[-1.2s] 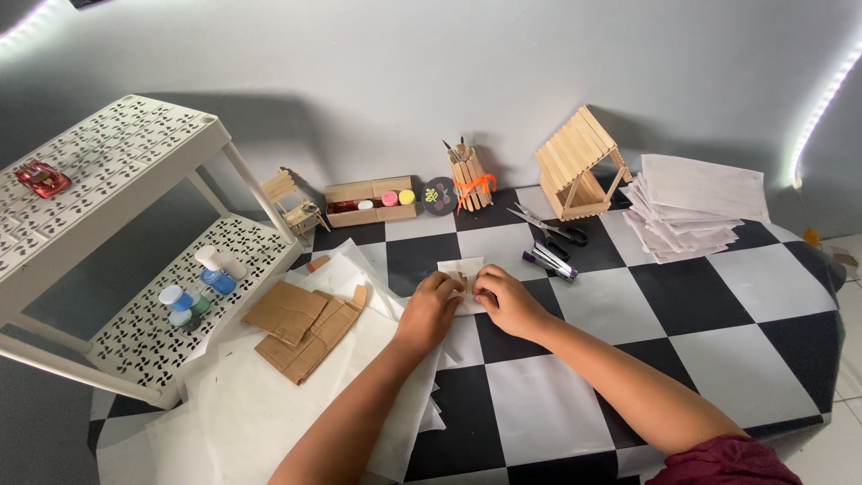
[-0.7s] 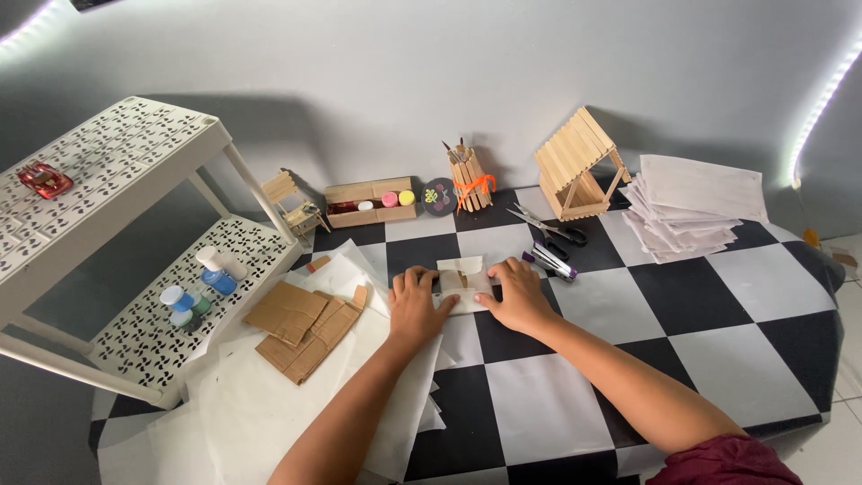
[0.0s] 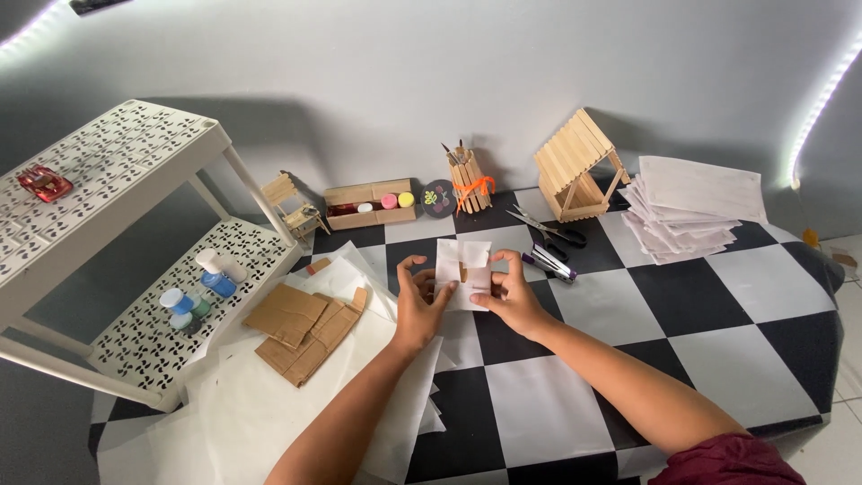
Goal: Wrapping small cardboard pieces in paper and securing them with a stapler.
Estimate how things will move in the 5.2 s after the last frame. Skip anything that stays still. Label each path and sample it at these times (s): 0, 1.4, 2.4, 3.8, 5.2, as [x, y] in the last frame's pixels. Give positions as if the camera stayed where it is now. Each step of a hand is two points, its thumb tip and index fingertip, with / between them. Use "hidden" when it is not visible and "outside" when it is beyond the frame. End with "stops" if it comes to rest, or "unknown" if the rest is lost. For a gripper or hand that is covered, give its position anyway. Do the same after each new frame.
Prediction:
cardboard piece wrapped in white paper: [462, 275] [431, 263] [447, 273] [460, 275] [462, 293]
purple and silver stapler: [550, 263] [530, 257] [491, 284] [479, 300] [528, 256]
left hand: [453, 285]/[424, 261] [447, 283]/[433, 274] [468, 288]/[458, 285] [471, 294]/[458, 288] [444, 300]/[451, 281]
right hand: [473, 297]/[491, 263] [519, 258]/[530, 241] [474, 285]/[473, 279] [455, 300]/[473, 321] [493, 267]/[483, 263]

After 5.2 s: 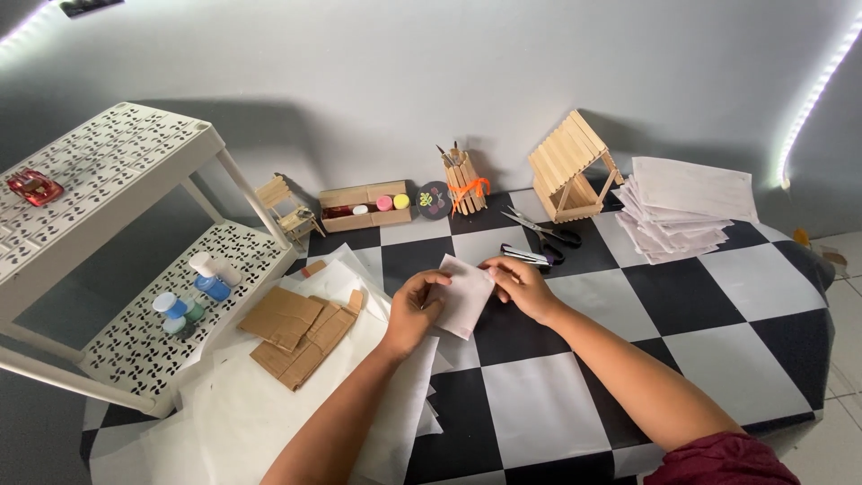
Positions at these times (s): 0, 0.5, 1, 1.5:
cardboard piece wrapped in white paper: [459, 295] [456, 258] stops
left hand: [441, 303]/[448, 283] [434, 282]/[419, 263] [435, 290]/[428, 278] [433, 293]/[422, 269]

